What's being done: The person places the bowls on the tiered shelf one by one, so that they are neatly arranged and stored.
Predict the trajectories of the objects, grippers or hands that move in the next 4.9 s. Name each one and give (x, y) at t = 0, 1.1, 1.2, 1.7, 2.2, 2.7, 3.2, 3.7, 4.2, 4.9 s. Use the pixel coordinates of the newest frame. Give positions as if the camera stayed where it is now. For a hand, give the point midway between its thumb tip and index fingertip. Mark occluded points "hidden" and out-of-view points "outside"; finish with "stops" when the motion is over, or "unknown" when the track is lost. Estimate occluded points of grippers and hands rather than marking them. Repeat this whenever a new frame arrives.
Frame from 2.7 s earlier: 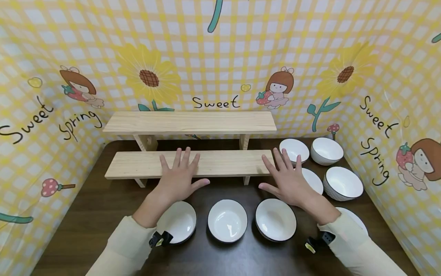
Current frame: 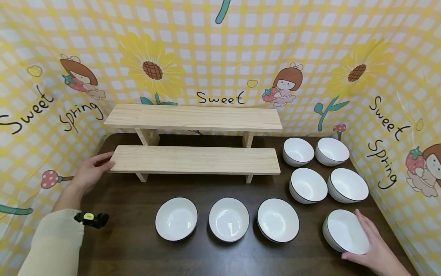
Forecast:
white bowl with black rim: (345, 232) (348, 227) (349, 224) (343, 205) (322, 183) (297, 165) (272, 151) (247, 143) (219, 133) (183, 121)
right hand: (338, 230) (341, 224) (342, 221) (334, 203) (314, 182) (289, 163) (266, 149) (241, 141) (215, 130) (180, 118)

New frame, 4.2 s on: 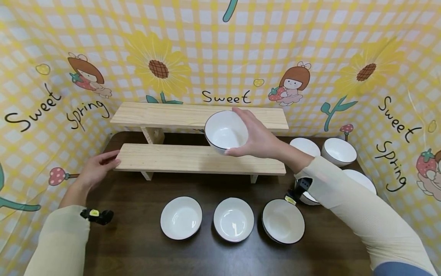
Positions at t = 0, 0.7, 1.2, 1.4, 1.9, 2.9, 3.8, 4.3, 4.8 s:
white bowl with black rim: (226, 133) (190, 121) (169, 110) (165, 108) (158, 105) (157, 107) stops
right hand: (221, 130) (185, 117) (167, 108) (159, 107) (154, 103) (154, 104) (154, 104) (158, 104) (167, 116)

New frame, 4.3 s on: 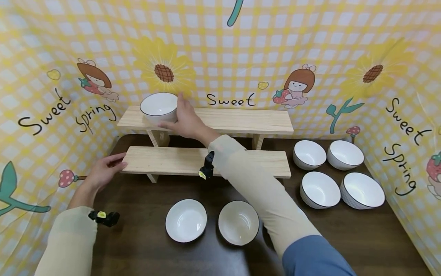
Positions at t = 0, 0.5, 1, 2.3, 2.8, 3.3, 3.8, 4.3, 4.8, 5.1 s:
right hand: (163, 108) (172, 119) (187, 139) (238, 194) (258, 211) (279, 220) (284, 226) (280, 224) stops

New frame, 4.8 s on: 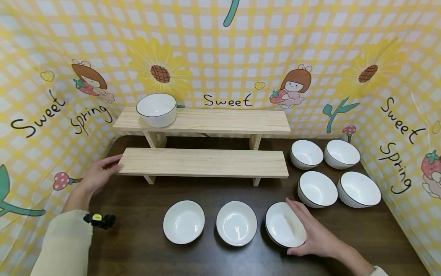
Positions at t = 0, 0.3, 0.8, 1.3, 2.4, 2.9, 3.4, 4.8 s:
white bowl with black rim: (286, 225) (286, 225) (288, 223) (291, 218) (287, 190) (279, 177) (266, 160) (225, 129)
right hand: (277, 222) (277, 223) (279, 221) (284, 215) (277, 187) (270, 174) (259, 158) (219, 126)

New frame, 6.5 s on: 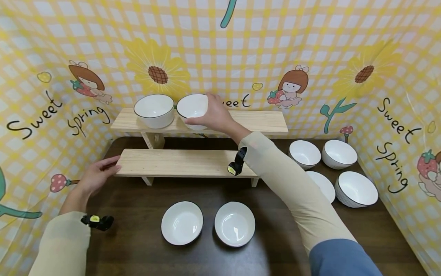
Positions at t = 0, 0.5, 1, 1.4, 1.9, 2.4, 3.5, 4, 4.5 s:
right hand: (188, 108) (186, 107) (186, 105) (186, 105) (186, 106) (185, 111) (209, 147) (228, 176) (237, 203)

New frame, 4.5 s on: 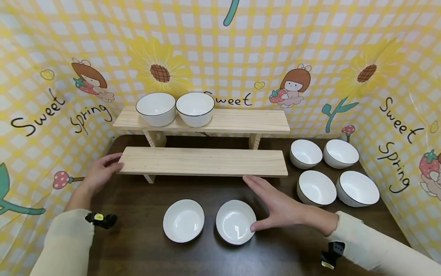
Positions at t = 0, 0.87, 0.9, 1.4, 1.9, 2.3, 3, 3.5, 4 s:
white bowl with black rim: (236, 222) (236, 222) (236, 222) (236, 222) (236, 222) (237, 223) (238, 223) (238, 220) (240, 212)
right hand: (239, 201) (235, 218) (234, 218) (231, 221) (230, 220) (229, 219) (231, 220) (231, 218) (232, 210)

